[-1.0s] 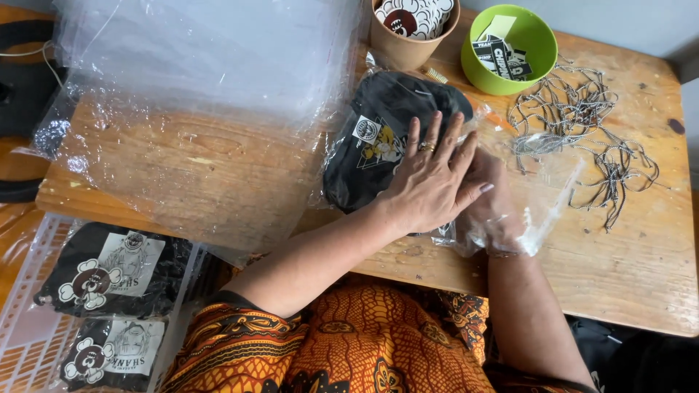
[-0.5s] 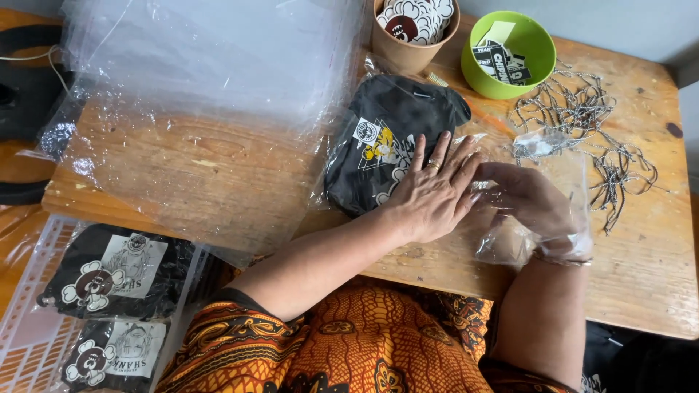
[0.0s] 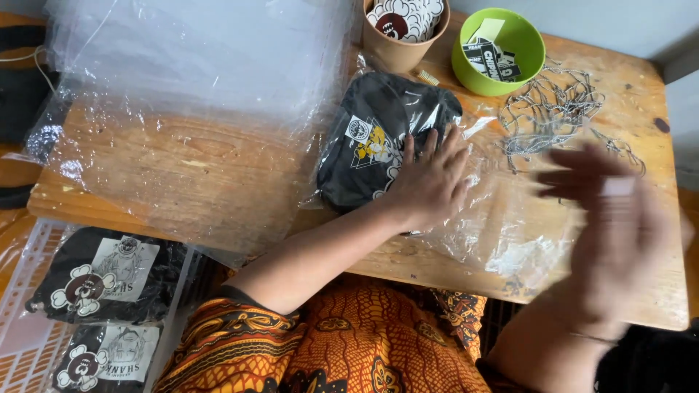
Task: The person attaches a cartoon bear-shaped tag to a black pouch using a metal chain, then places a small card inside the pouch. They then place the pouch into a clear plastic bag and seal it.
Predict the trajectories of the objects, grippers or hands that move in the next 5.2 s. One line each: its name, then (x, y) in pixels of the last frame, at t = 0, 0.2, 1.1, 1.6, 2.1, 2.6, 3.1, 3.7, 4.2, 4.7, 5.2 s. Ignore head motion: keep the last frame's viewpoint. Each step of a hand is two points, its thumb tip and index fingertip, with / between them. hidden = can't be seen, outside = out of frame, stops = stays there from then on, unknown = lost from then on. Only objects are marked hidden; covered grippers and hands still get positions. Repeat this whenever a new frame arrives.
black printed pouch with bear tag: (388, 147) (393, 152) (393, 152) (393, 152) (393, 152) (393, 152) (393, 152) (396, 150) (386, 191) (376, 199) (386, 192)
clear plastic bag: (437, 167) (436, 165) (436, 165) (436, 165) (436, 165) (436, 165) (436, 165) (433, 160) (414, 189) (413, 191) (416, 169)
left hand: (472, 180)/(469, 144) (428, 144)/(435, 113) (416, 131)/(413, 97) (417, 131)/(403, 90) (422, 124)/(411, 92) (417, 128)/(408, 90) (406, 124)/(402, 93) (447, 108)/(437, 99) (426, 113)/(411, 111) (415, 117)/(403, 113) (391, 94)/(388, 98)
right hand: (617, 175)/(585, 148) (437, 170)/(441, 133) (418, 123)/(438, 92) (431, 124)/(446, 96) (424, 127)/(442, 90) (421, 128)/(442, 97) (423, 133)/(446, 98) (425, 137)/(442, 101) (424, 151)/(431, 116) (470, 149)/(474, 129) (449, 168)/(459, 162)

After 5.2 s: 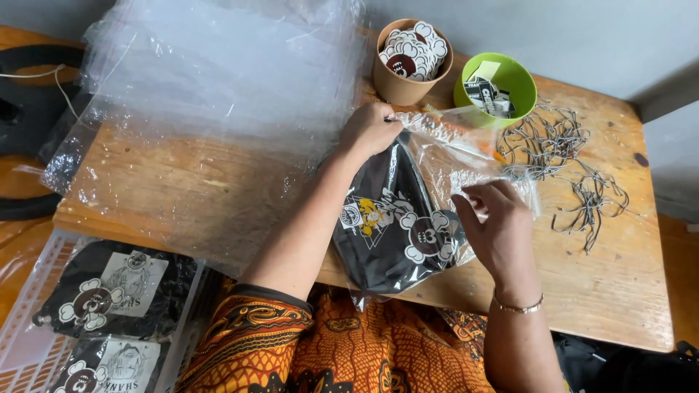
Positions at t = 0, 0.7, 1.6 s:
black printed pouch with bear tag: (393, 215) (409, 218) (415, 217)
clear plastic bag: (424, 196) (438, 195) (432, 185)
left hand: (399, 126)/(396, 129) (414, 139)/(399, 136) (406, 148)/(402, 140)
right hand: (454, 196)/(463, 191) (491, 195)/(493, 194) (470, 176)/(475, 176)

